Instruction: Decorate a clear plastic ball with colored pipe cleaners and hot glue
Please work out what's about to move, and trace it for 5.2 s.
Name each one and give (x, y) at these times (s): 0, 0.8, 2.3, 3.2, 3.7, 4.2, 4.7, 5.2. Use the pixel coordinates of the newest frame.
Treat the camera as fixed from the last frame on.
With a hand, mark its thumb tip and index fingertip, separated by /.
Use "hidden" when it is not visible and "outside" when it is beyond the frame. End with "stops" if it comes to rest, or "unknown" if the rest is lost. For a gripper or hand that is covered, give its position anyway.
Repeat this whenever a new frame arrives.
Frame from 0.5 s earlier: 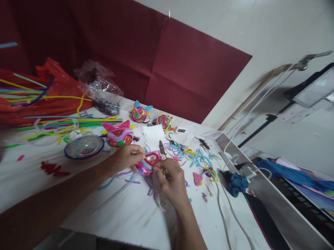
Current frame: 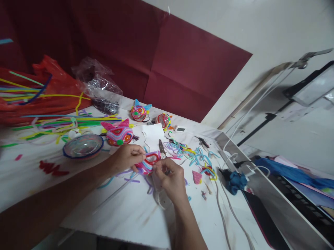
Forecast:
pink, purple and red pipe-cleaner ball: (149, 162) (149, 162) (152, 156) stops

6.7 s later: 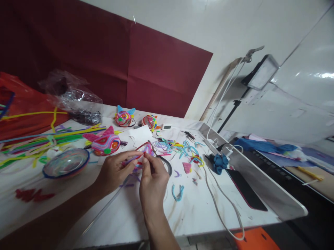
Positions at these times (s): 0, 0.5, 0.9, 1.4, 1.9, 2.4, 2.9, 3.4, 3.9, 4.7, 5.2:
pink, purple and red pipe-cleaner ball: (140, 158) (140, 157) (140, 159) (139, 162) (138, 163) (139, 163) (139, 161) (136, 161) (136, 162) (134, 153) (133, 152)
left hand: (136, 161)/(141, 154) (137, 160)/(141, 153) (138, 160)/(141, 153) (138, 159)/(142, 152) (138, 160)/(142, 154) (137, 159)/(141, 155) (138, 160)/(136, 149) (138, 161)/(137, 157) (139, 160)/(135, 160) (136, 151)/(132, 151) (135, 150)/(131, 150)
right hand: (148, 159)/(143, 154) (147, 158)/(143, 155) (148, 160)/(143, 158) (148, 163)/(141, 158) (147, 163)/(141, 162) (149, 163)/(141, 158) (148, 163)/(139, 159) (149, 163)/(136, 160) (152, 161)/(140, 157) (179, 183)/(172, 180) (158, 171)/(159, 161)

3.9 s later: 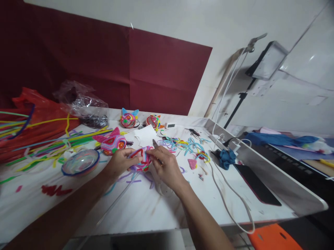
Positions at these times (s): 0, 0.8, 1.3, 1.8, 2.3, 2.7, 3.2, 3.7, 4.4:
pink, purple and red pipe-cleaner ball: (141, 159) (139, 150) (138, 150) (137, 151) (136, 151) (136, 151) (136, 150) (136, 151) (136, 153)
large black-handled scissors: (156, 144) (156, 144) (159, 154) (160, 152) (168, 144) (154, 164) (178, 153) (152, 175) (139, 168)
left hand: (144, 157)/(141, 157) (140, 148)/(137, 149) (139, 148)/(136, 148) (139, 149)/(136, 151) (138, 149)/(136, 150) (138, 149)/(136, 150) (137, 147)/(136, 148) (138, 147)/(136, 148) (138, 149)/(138, 149)
right hand: (155, 157)/(144, 154) (184, 178)/(178, 176) (164, 167)/(164, 159) (172, 160)/(169, 150) (188, 155)/(184, 145) (168, 174)/(169, 161) (188, 164)/(187, 152) (177, 184)/(178, 172) (176, 174)/(173, 163)

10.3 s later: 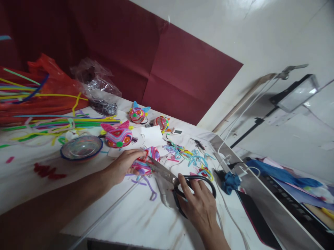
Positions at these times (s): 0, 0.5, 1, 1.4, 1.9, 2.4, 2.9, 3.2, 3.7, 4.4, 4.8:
pink, purple and red pipe-cleaner ball: (146, 161) (146, 161) (146, 153) (148, 155) (147, 155) (146, 156) (144, 154) (143, 154) (144, 151) (150, 151) (145, 151)
large black-handled scissors: (176, 182) (175, 180) (171, 184) (170, 182) (163, 177) (161, 177) (159, 173) (159, 172) (172, 173) (167, 146) (180, 176)
left hand: (149, 153)/(148, 155) (149, 152)/(149, 154) (146, 147)/(144, 149) (147, 147)/(145, 150) (146, 150)/(145, 150) (147, 152)/(145, 153) (143, 148)/(143, 148) (143, 146)/(143, 147) (146, 143)/(142, 149) (151, 152)/(143, 159) (146, 144)/(142, 147)
right hand: (179, 187)/(179, 175) (178, 187)/(178, 174) (172, 191)/(176, 177) (168, 189)/(174, 175) (161, 184)/(167, 171) (159, 183)/(166, 172) (158, 180)/(164, 168) (159, 178)/(162, 167) (160, 177)/(166, 168) (161, 152)/(164, 144) (173, 180)/(178, 170)

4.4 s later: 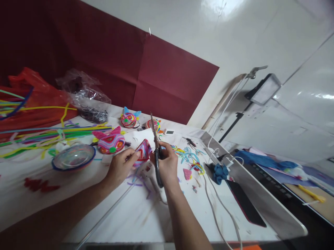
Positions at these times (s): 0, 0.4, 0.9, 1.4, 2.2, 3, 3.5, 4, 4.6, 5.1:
pink, purple and red pipe-cleaner ball: (142, 153) (137, 154) (141, 155) (144, 161) (139, 155) (140, 158) (141, 163) (140, 163) (143, 162) (140, 163)
large black-handled scissors: (157, 146) (172, 172) (166, 173) (153, 151) (178, 169) (168, 163) (174, 165) stops
left hand: (143, 154)/(137, 161) (138, 147)/(135, 150) (143, 153)/(135, 161) (145, 158)/(141, 165) (140, 151)/(138, 154) (140, 153)/(138, 158) (142, 157)/(139, 163) (143, 163)/(143, 157) (144, 162)/(140, 154) (142, 161)/(140, 156)
right hand: (152, 152)/(155, 145) (166, 178)/(171, 167) (154, 176)/(162, 168) (149, 159)/(151, 151) (182, 176)/(178, 168) (171, 168)/(170, 163) (144, 157)/(142, 157) (147, 160)/(146, 159) (149, 159)/(149, 158) (144, 158)/(142, 160)

